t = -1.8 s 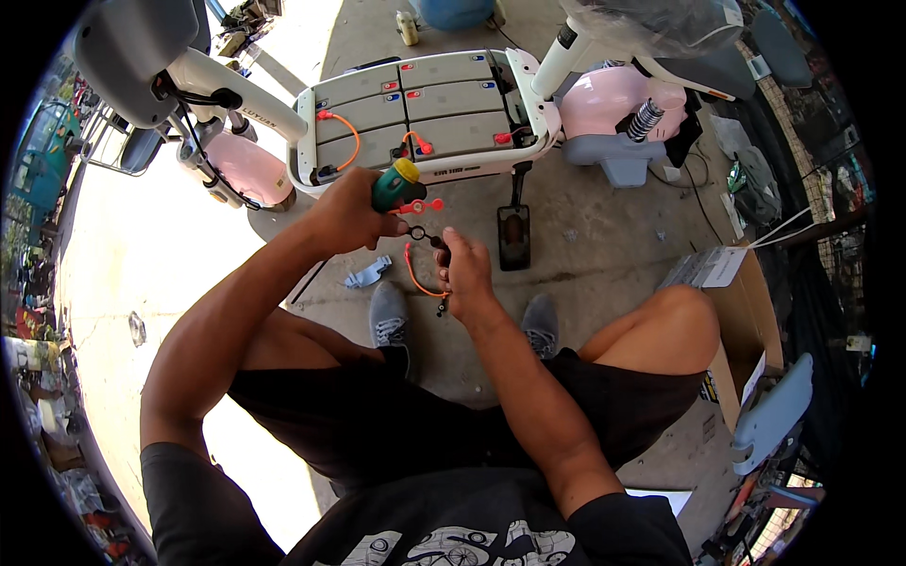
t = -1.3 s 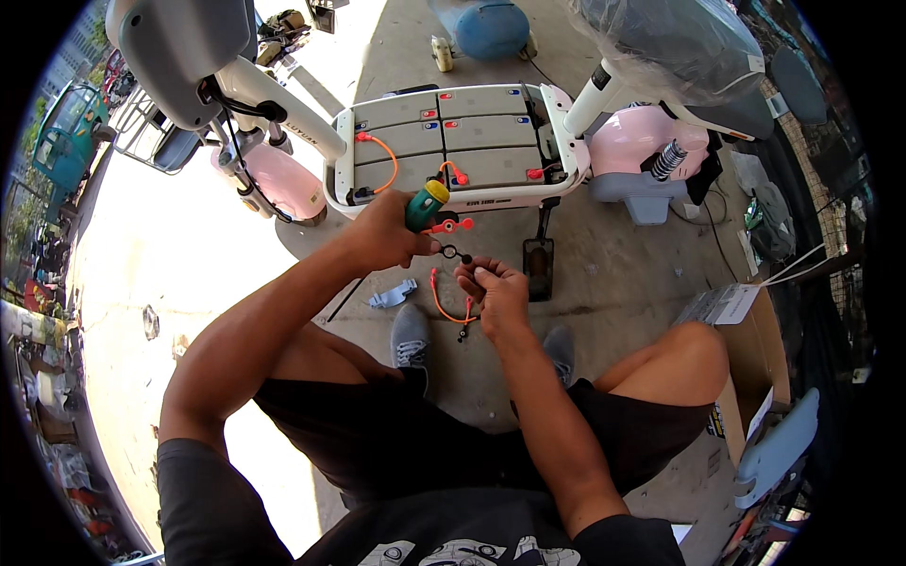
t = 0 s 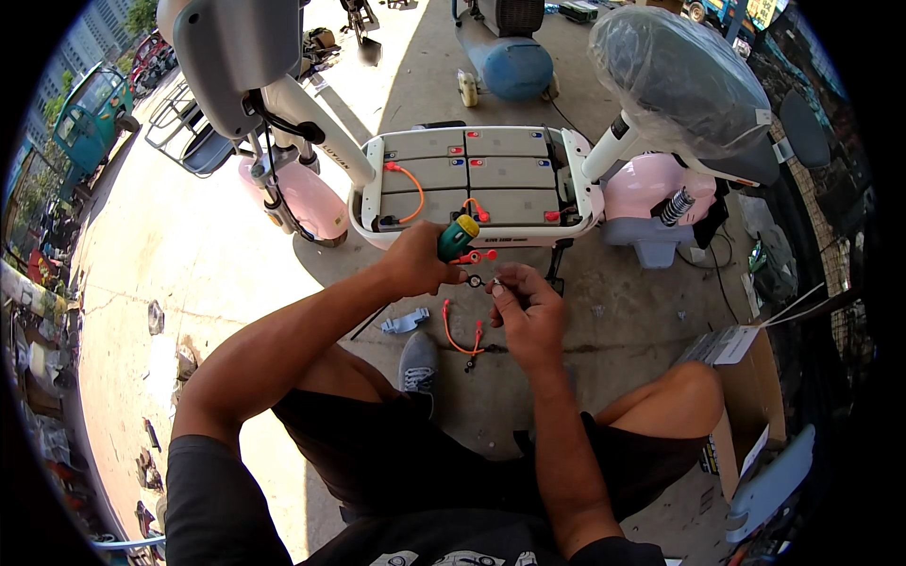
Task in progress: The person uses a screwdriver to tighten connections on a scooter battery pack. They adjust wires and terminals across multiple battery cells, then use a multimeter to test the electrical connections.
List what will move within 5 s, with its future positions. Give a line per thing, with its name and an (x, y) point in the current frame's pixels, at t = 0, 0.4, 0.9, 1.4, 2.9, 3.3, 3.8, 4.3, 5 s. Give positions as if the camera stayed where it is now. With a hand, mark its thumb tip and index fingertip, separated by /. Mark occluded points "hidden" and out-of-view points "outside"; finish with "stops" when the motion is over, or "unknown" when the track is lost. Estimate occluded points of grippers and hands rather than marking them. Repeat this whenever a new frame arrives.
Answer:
green and yellow screwdriver: (450, 243) (457, 245) (461, 246) (456, 243) (461, 248) (462, 248) (450, 240) (465, 246) (491, 202)
orange jumper cable with red and black caps: (466, 265) (470, 266) (474, 269) (473, 265) (477, 270) (479, 271) (469, 264) (482, 271) (495, 240)
left hand: (465, 280)/(451, 264) (471, 283)/(456, 265) (475, 283)/(459, 265) (470, 282)/(453, 269) (471, 287)/(455, 271) (474, 287)/(462, 269) (468, 278)/(452, 263) (479, 280)/(470, 265) (495, 253)/(483, 242)
right hand: (499, 286)/(495, 273) (493, 291)/(492, 278) (491, 292)/(491, 280) (489, 289)/(491, 283) (489, 290)/(493, 285) (487, 288)/(493, 284) (497, 275)/(490, 285) (484, 258)/(509, 236) (517, 149)/(529, 158)

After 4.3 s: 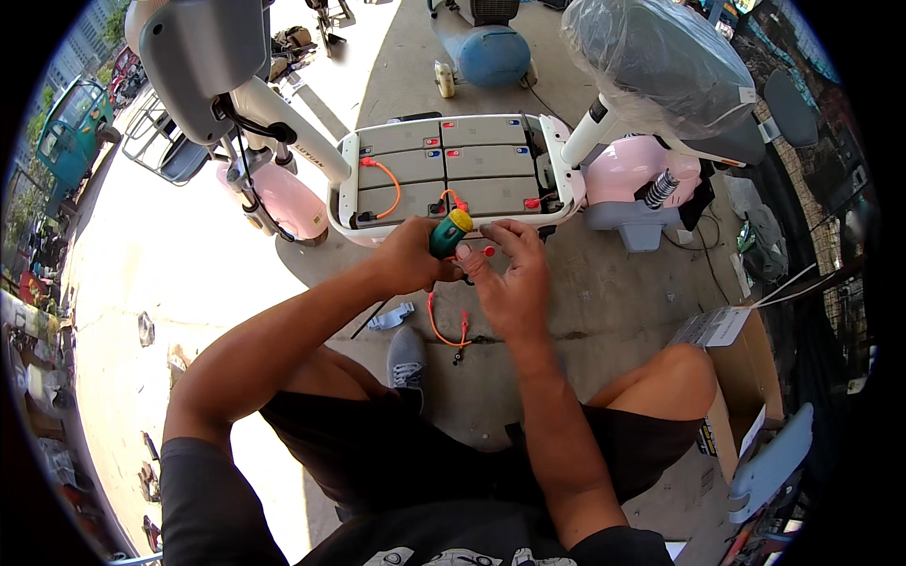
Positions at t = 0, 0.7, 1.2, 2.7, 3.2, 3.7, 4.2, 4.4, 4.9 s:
green and yellow screwdriver: (443, 239) (466, 193) (520, 65) (458, 101) (453, 103) (452, 103) (453, 102) (449, 103) (436, 101)
orange jumper cable with red and black caps: (462, 263) (473, 232) (429, 175) (424, 155) stops
left hand: (459, 273)/(449, 258) (474, 245)/(462, 234) (433, 182)/(425, 177) (426, 159)/(421, 156) stops
right hand: (461, 250)/(487, 227) (489, 138)/(504, 146) (544, 19)/(552, 29) (464, 77)/(480, 62) (459, 82)/(474, 64) (459, 80)/(470, 66) (461, 83)/(471, 66) (455, 84)/(461, 65) (437, 91)/(440, 64)

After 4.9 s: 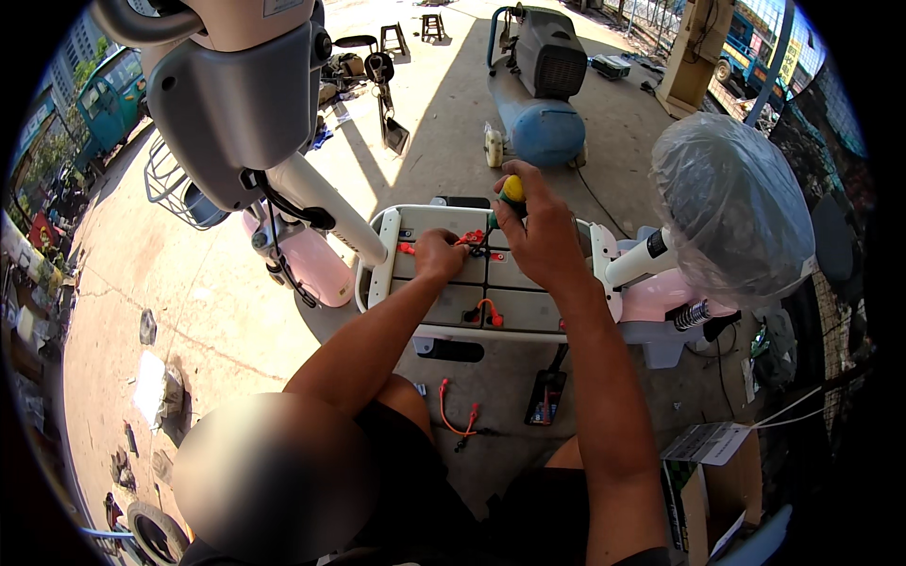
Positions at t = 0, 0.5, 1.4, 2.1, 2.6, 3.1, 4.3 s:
right hand: (501, 202)/(509, 170) (483, 201)/(492, 152) (487, 195)/(485, 144) (485, 201)/(482, 146) (482, 194)/(487, 142) (480, 191)/(486, 143) (483, 193)/(492, 150)

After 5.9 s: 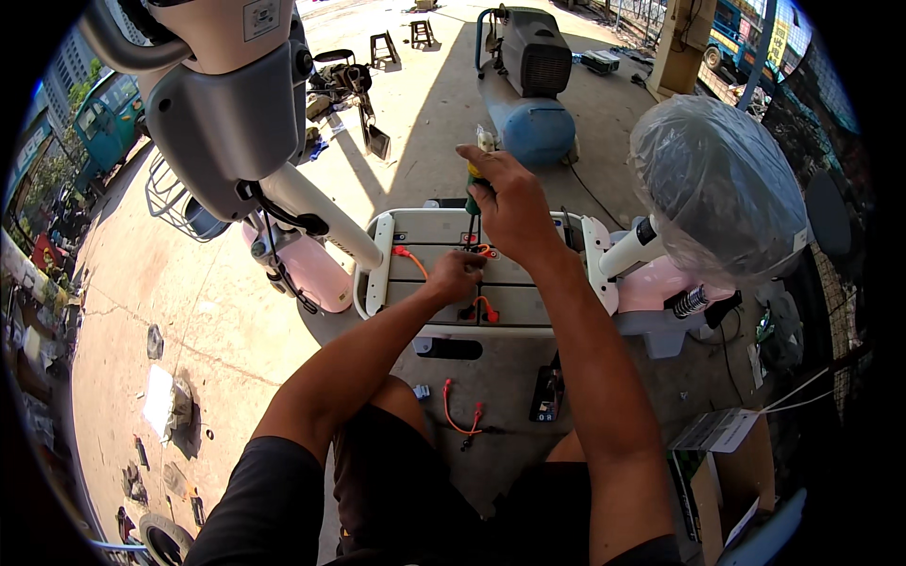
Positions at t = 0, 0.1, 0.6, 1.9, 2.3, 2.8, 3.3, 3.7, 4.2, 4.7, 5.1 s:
left hand: (480, 273)/(483, 263) (481, 272)/(483, 261) (484, 273)/(485, 259) (471, 261)/(463, 262) (472, 257)/(464, 258) (475, 261)/(458, 252) (467, 258)/(463, 247) (468, 257)/(464, 246) (468, 254)/(464, 246) (466, 250)/(463, 245) (464, 239)/(462, 234)
right hand: (477, 186)/(462, 146) (478, 185)/(463, 148) (481, 184)/(468, 145) (478, 188)/(466, 148) (475, 188)/(463, 149) (467, 194)/(459, 157) (469, 195)/(455, 156) (468, 198)/(455, 153) (456, 196)/(449, 152) (463, 192)/(449, 149) (463, 186)/(451, 151)

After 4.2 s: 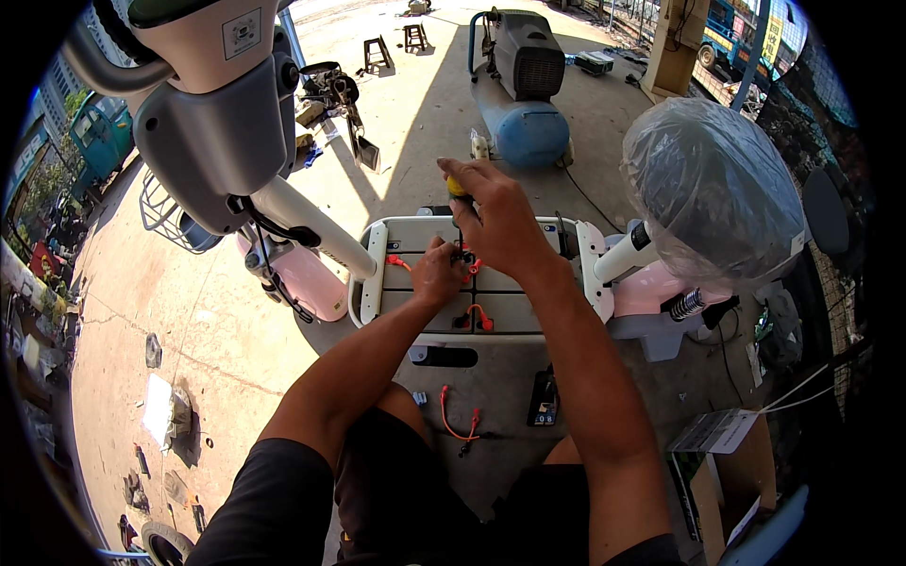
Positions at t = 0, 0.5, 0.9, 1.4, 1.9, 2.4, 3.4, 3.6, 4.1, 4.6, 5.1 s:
green and yellow screwdriver: (459, 211) (456, 209) (458, 206) (460, 201) stops
right hand: (445, 206)/(437, 161) (453, 201)/(437, 159) (453, 196)/(439, 160) (450, 194)/(441, 156) (450, 190)/(442, 154) (449, 188)/(442, 149) (449, 182)/(446, 138) stops

